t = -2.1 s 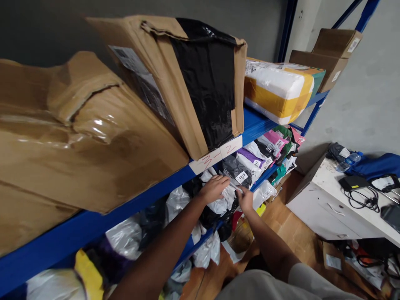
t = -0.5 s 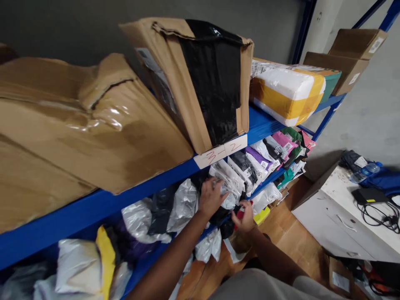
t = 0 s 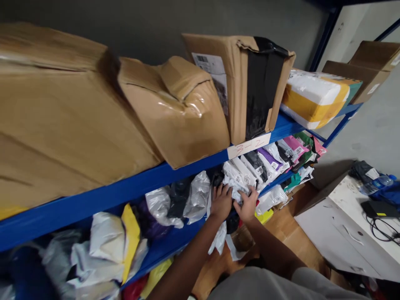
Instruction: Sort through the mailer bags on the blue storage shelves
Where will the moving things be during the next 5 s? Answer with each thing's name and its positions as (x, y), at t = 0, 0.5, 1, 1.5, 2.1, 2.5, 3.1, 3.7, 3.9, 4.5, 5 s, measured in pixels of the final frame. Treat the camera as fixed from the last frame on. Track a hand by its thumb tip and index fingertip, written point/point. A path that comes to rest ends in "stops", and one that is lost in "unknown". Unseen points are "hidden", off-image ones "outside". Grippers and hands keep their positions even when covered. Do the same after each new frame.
crumpled white mailer bag: (235, 183) (233, 182) (231, 174) (231, 176) (234, 182) (233, 183) (231, 175) (229, 178) (231, 177) (237, 188) (237, 188)
white labeled mailer bag: (244, 172) (244, 172) (245, 167) (245, 165) (245, 166) (247, 174) (252, 181) (256, 175) (251, 175) (247, 177) (247, 177)
black labeled mailer bag: (255, 165) (255, 165) (255, 165) (255, 165) (255, 165) (258, 168) (259, 167) (252, 167) (254, 165) (253, 176) (253, 176)
left hand: (228, 197)/(233, 188) (226, 199)/(227, 192) (243, 198)/(233, 185) (236, 193)/(234, 186) (240, 199)/(230, 182) (234, 200)/(226, 183) (251, 187)/(248, 177) (248, 182)/(249, 175) (252, 189)/(250, 170) (197, 203)/(191, 191) (187, 203)/(190, 201)
right hand: (235, 200)/(237, 191) (242, 193)/(240, 191) (238, 180)/(241, 170) (238, 176)/(233, 170) (239, 181)/(236, 174) (260, 179)/(261, 176) (255, 182)/(257, 178) (256, 171)/(253, 172) (261, 170)/(258, 172) (207, 225)/(202, 201) (217, 214)/(210, 202)

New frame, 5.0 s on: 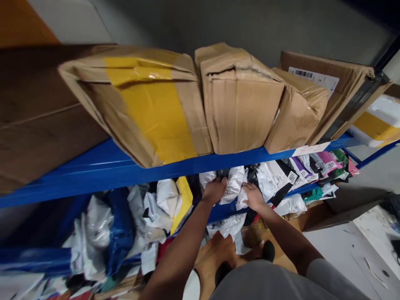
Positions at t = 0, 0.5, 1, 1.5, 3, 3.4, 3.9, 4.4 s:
yellow padded mailer: (183, 200) (183, 200) (183, 200) hidden (191, 218) (182, 212) stops
plump white mailer bag: (168, 197) (168, 197) (168, 197) hidden (175, 202) (152, 209) stops
crinkled silver-white mailer bag: (98, 225) (98, 225) (98, 225) (97, 220) hidden (105, 233) (103, 233) (106, 243)
blue mailer bag: (121, 227) (121, 227) (121, 227) (121, 227) hidden (110, 262) stops
shiny silver mailer bag: (234, 184) (241, 188) (239, 189) (242, 192) stops
left hand: (225, 184)/(225, 183) (231, 193)/(231, 191) (147, 220)/(136, 217) (126, 218)/(87, 230) unknown
right hand: (244, 202)/(240, 189) (251, 204)/(245, 193) (232, 196)/(233, 182) unknown

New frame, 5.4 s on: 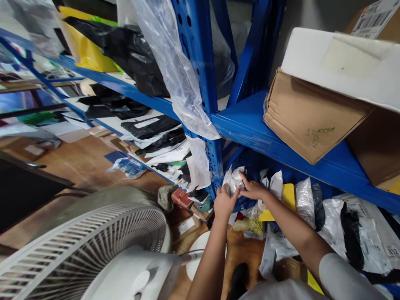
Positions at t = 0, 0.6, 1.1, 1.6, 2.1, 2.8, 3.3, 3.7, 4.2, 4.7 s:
crinkled silver-white mailer bag: (234, 181) (232, 177) (232, 175) (231, 171) (223, 199) (227, 174) (233, 177) (234, 174) stops
blue mailer bag: (246, 201) (243, 175) (241, 182) (240, 180) (237, 179) (239, 177) (246, 172) (244, 171) (245, 173) (247, 172)
gray mailer bag: (261, 184) (261, 184) (253, 187) (255, 184) (256, 185) (256, 186) (257, 181) (253, 182) stops
left hand: (237, 188)/(228, 184) (237, 186)/(235, 183) (236, 183)/(231, 181) (235, 184)/(230, 179) (226, 182)/(225, 175) (232, 192)/(227, 182) (251, 188)/(237, 182) (243, 188)/(235, 179) (243, 187)/(235, 181) (242, 180)/(229, 176)
right hand: (239, 192)/(238, 174) (238, 200)/(240, 184) (250, 211)/(251, 198) (254, 197)/(250, 201) (265, 189)/(260, 191) (267, 190)/(263, 190) (254, 201)/(253, 195) (260, 205)/(265, 192) (257, 190)/(260, 192) (287, 212)/(297, 202)

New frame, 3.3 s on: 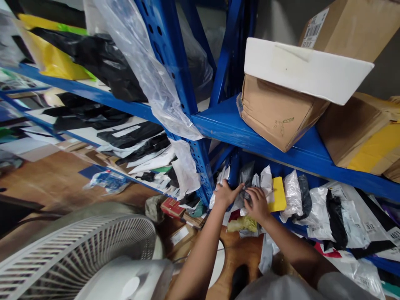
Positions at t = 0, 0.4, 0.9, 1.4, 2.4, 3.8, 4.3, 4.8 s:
yellow padded mailer: (277, 195) (277, 195) (277, 195) (276, 195) (263, 184) (260, 186) (267, 186) (265, 192)
plump white mailer bag: (266, 181) (265, 179) (263, 177) (264, 181) (264, 174) (260, 174) (263, 177) (261, 181)
blue mailer bag: (234, 171) (232, 170) (232, 172) (234, 171) (240, 180) stops
left hand: (240, 186)/(226, 182) (233, 188)/(224, 179) (232, 187)/(225, 182) (230, 179)/(218, 177) (258, 191)/(258, 186) (256, 188)/(256, 178) (265, 201)/(260, 182) (263, 187)/(260, 175)
right hand: (244, 199)/(242, 193) (250, 202)/(255, 189) (247, 188)/(250, 190) (276, 205)/(285, 194) (258, 202)/(261, 200) (270, 197)/(268, 193) (265, 199)/(262, 193) (287, 218)/(285, 211)

